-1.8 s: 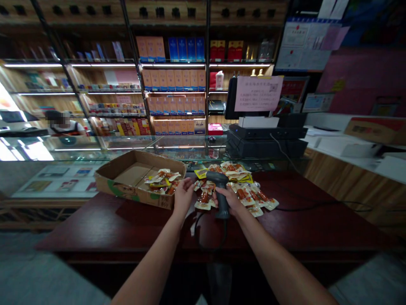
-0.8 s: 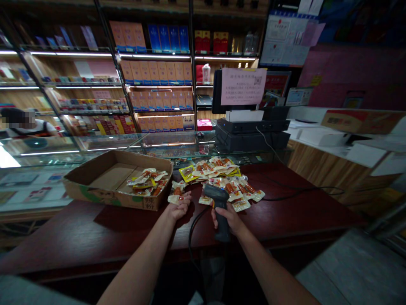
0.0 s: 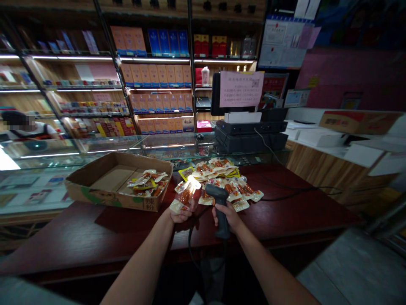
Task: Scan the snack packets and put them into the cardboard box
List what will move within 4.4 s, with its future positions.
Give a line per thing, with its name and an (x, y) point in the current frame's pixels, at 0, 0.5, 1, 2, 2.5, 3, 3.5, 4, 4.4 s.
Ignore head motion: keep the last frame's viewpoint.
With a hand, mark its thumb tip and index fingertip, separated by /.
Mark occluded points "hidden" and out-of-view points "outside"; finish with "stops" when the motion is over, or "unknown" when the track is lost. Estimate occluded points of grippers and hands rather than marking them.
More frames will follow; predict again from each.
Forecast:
dark gray handheld barcode scanner: (220, 208) (214, 203) (189, 190) (222, 199) (219, 205) (214, 208) (215, 208) (190, 192) (188, 191)
white and orange snack packet: (185, 195) (177, 187) (146, 182) hidden hidden hidden hidden hidden hidden
white and orange snack packet: hidden hidden hidden (184, 183) (189, 181) (193, 185) (190, 185) (148, 164) (140, 177)
left hand: (190, 197)/(191, 206) (185, 193)/(185, 195) (139, 173)/(140, 175) (181, 187)/(182, 187) (186, 189)/(186, 187) (191, 192)/(190, 194) (191, 192)/(190, 193) (142, 172)/(142, 171) (150, 175)/(141, 166)
right hand: (215, 204)/(215, 213) (208, 200)/(206, 199) (183, 186)/(183, 188) (218, 196)/(217, 197) (214, 202)/(214, 207) (209, 206)/(207, 206) (210, 206)/(209, 207) (183, 188)/(183, 188) (182, 189)/(181, 188)

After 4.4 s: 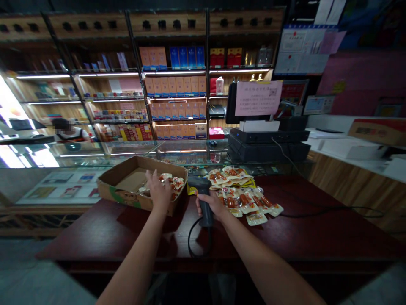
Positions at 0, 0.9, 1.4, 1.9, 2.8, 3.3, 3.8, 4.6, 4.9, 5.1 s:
dark gray handheld barcode scanner: (204, 198) (245, 212) (239, 213) (241, 214) (237, 211) (199, 193) (230, 200) (235, 203) stops
white and orange snack packet: hidden (219, 197) (210, 188) (206, 187) (203, 182) (184, 181) (163, 180) stops
yellow snack packet: (191, 189) (191, 189) (191, 189) (191, 189) (191, 189) (191, 189) (195, 183) (199, 185) (201, 185) (205, 187)
left hand: (169, 179)/(161, 170) (218, 196)/(220, 194) (207, 192)/(206, 188) (202, 192)/(202, 189) (199, 188)/(198, 185) unknown
right hand: (198, 195)/(197, 195) (241, 210)/(238, 208) (234, 209)/(233, 210) (235, 209)/(235, 211) (231, 204)/(230, 206) (193, 189)/(193, 190) (225, 196)/(225, 199) (230, 200)/(229, 205) stops

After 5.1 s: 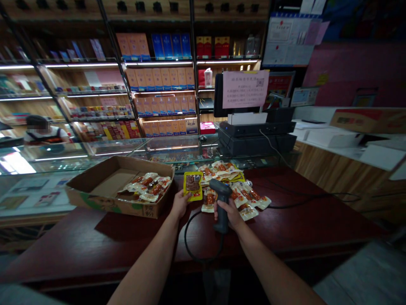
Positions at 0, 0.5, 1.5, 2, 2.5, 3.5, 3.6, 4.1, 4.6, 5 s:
dark gray handheld barcode scanner: (223, 202) (223, 203) (187, 192) (226, 197) (229, 203) (228, 209) (228, 209) (226, 207) (195, 192) (204, 194)
yellow snack packet: (193, 186) (195, 186) (149, 185) stops
white and orange snack packet: hidden hidden hidden (199, 184) (205, 197) (194, 185) (193, 185) (192, 183) (146, 178) (142, 182)
left hand: (194, 193)/(192, 189) (195, 194)/(194, 190) (136, 174)/(127, 168) (199, 188)/(194, 188) (204, 199)/(199, 196) (193, 194)/(188, 193) (193, 195)/(189, 192) (192, 191)/(188, 190) (146, 183)/(144, 179) (160, 179)/(161, 178)
right hand: (218, 201)/(215, 200) (218, 201)/(216, 202) (182, 189)/(181, 187) (220, 194)/(220, 198) (225, 200)/(224, 203) (222, 203)/(222, 208) (222, 203)/(222, 208) (220, 202)/(219, 202) (189, 191)/(189, 188) (198, 191)/(198, 192)

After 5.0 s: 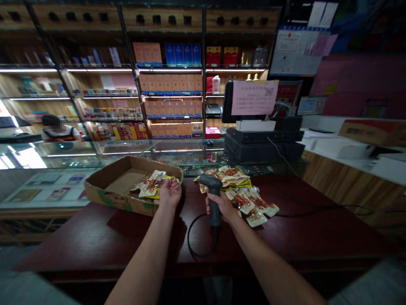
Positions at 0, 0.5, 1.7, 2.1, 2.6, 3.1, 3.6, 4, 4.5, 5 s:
dark gray handheld barcode scanner: (214, 197) (247, 206) (242, 211) (242, 211) (242, 211) (216, 198) (206, 192) (248, 197) (238, 206) (237, 209)
white and orange snack packet: hidden (229, 199) (207, 197) (207, 197) (211, 195) (185, 181) (156, 183) (154, 187) stops
white and orange snack packet: hidden hidden hidden hidden hidden hidden hidden (235, 196) (225, 201) (203, 195)
left hand: (171, 180)/(173, 179) (234, 207)/(231, 211) (202, 199)/(202, 201) (203, 199)/(203, 201) (206, 199)/(205, 201) (180, 185)/(182, 187) (160, 175)/(159, 169) (228, 201)/(225, 204) (225, 204)/(221, 204) (199, 196)/(197, 198)
right hand: (209, 194)/(208, 195) (242, 202)/(240, 206) (237, 207)/(236, 206) (237, 206)/(236, 206) (237, 206)/(235, 206) (212, 194)/(210, 194) (201, 190)/(200, 189) (243, 194)/(242, 200) (233, 203)/(232, 210) (233, 206)/(231, 205)

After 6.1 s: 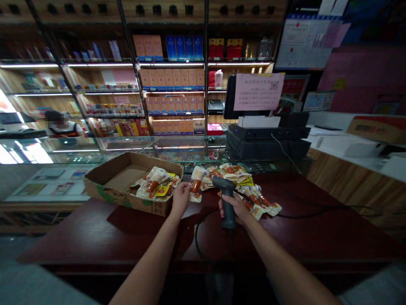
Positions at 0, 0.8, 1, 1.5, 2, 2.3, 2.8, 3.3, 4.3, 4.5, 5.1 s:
dark gray handheld barcode scanner: (227, 199) (216, 195) (244, 198) (242, 205) (237, 207) (240, 206) (235, 211) (237, 210) (204, 189) (193, 189) (247, 196)
white and orange snack packet: (196, 184) (152, 185) (152, 185) (152, 185) (152, 185) (152, 185) (152, 185) (152, 185) hidden hidden hidden
white and orange snack packet: hidden hidden (235, 198) (230, 201) (224, 202) (223, 197) (206, 186) (202, 184) (162, 169) (145, 178) (142, 184)
white and orange snack packet: hidden hidden hidden hidden hidden hidden hidden hidden (260, 203) (260, 203) (252, 200)
left hand: (190, 186)/(191, 187) (181, 180)/(181, 180) (216, 197)/(214, 200) (227, 207)/(227, 199) (217, 207)/(223, 201) (216, 204)/(220, 201) (200, 189)/(199, 188) (196, 189)/(195, 188) (157, 176)/(156, 175) (144, 176)/(143, 175) (196, 180)/(196, 173)
right hand: (222, 195)/(220, 196) (211, 191)/(210, 192) (239, 195)/(237, 201) (237, 197)/(236, 205) (233, 202)/(230, 203) (238, 202)/(235, 201) (231, 206)/(229, 205) (232, 205)/(231, 205) (199, 184)/(198, 185) (187, 184)/(187, 184) (242, 192)/(239, 194)

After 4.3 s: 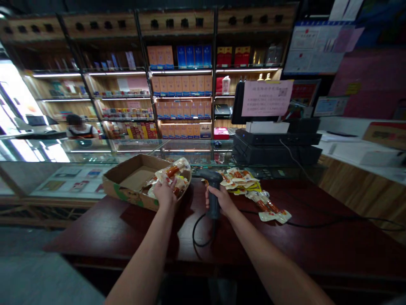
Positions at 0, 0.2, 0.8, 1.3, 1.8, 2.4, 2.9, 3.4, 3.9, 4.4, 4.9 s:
dark gray handheld barcode scanner: (213, 191) (202, 191) (255, 200) (267, 207) (231, 200) (229, 210) (228, 210) (222, 201) (200, 191) (236, 206) (234, 209)
white and orange snack packet: (173, 171) (156, 178) (154, 184) (154, 184) (154, 184) (154, 184) (154, 184) (154, 184) hidden hidden hidden
white and orange snack packet: (270, 208) (270, 208) (261, 205) (255, 202) (213, 192) (206, 193) (205, 193) (193, 181) (163, 179) (161, 183) (161, 183)
left hand: (168, 177)/(167, 177) (156, 177)/(155, 176) (205, 182)/(204, 176) (251, 203)/(250, 203) (214, 196)/(212, 189) (204, 199)/(203, 191) (204, 200)/(202, 192) (195, 187)/(192, 178) (164, 175)/(161, 168) (206, 196)/(208, 190) (204, 202)/(205, 197)
right hand: (208, 186)/(207, 188) (197, 186)/(197, 186) (250, 196)/(247, 198) (263, 201)/(263, 206) (227, 197)/(224, 196) (226, 205)/(223, 204) (225, 206)/(222, 206) (218, 197)/(216, 199) (196, 186)/(194, 186) (232, 200)/(228, 200) (230, 203)/(228, 203)

